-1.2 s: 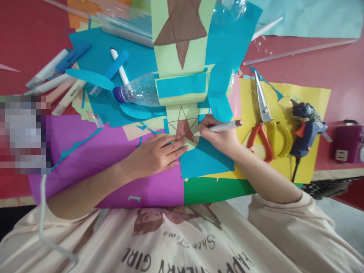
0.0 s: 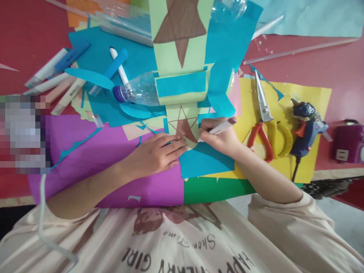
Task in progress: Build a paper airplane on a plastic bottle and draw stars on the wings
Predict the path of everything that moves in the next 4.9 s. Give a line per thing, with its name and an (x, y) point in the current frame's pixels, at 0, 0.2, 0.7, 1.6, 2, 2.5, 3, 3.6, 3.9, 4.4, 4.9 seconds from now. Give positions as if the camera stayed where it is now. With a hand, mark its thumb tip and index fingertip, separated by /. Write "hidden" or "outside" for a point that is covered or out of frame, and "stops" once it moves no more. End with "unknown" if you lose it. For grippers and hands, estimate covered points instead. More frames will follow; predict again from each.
white marker with brown tip: (219, 129) (221, 128) (219, 130) (225, 127) (211, 123) (208, 118) (209, 121) (207, 119) (206, 119) (205, 123) (209, 117)
left hand: (178, 158)/(186, 150) (179, 158)/(187, 150) (179, 158)/(187, 150) (178, 159)/(187, 150) (180, 161)/(186, 151) (174, 144)/(179, 130) (171, 132)/(175, 110) stops
right hand: (201, 133)/(213, 137) (200, 130)/(214, 134) (198, 133)/(210, 137) (200, 127)/(213, 135) (194, 122)/(192, 118) (203, 110)/(190, 116) (196, 117)/(191, 117) (194, 114)/(190, 115) (192, 115)/(188, 116) (188, 120)/(186, 123) (198, 112)/(193, 116)

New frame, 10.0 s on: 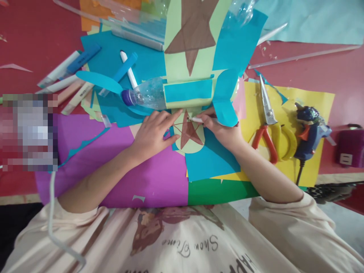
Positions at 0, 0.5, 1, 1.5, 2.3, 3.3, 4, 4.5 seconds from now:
white marker with brown tip: (213, 121) (213, 121) (215, 123) (214, 121) (216, 122) (217, 122) (222, 123) (218, 122)

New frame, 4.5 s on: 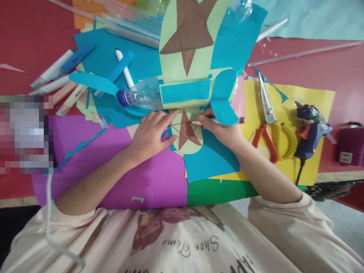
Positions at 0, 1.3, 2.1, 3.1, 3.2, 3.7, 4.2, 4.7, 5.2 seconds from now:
white marker with brown tip: (217, 121) (219, 121) (219, 120) (225, 118) (223, 118) (220, 119) (227, 118) (221, 120) (226, 119)
right hand: (197, 116)/(199, 123) (201, 120)/(200, 127) (201, 119)/(203, 127) (203, 116)/(205, 127) (203, 114)/(205, 125) (202, 117)/(209, 125) (205, 112)/(209, 125) (200, 114)/(208, 126) (204, 113)/(209, 125)

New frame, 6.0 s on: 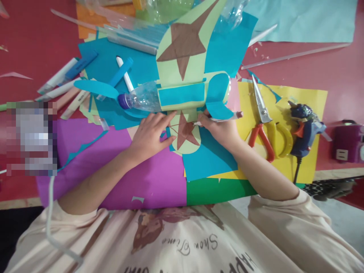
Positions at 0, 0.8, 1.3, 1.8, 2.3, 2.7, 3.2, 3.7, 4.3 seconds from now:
white marker with brown tip: (217, 119) (223, 118) (223, 119) (224, 119) (223, 119) (223, 118) (223, 118) (222, 122) (221, 127)

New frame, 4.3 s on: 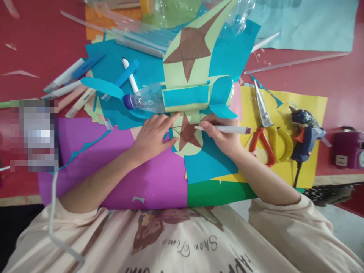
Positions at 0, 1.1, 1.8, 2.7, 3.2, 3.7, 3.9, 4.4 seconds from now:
white marker with brown tip: (223, 129) (196, 135) (197, 135) (199, 135) stops
right hand: (201, 121)/(204, 133) (185, 136)/(180, 132) (186, 137)/(181, 133) (187, 135)/(183, 132) (188, 134)/(184, 132) (188, 137)/(184, 135) (188, 133)/(185, 132) (188, 136)/(185, 136)

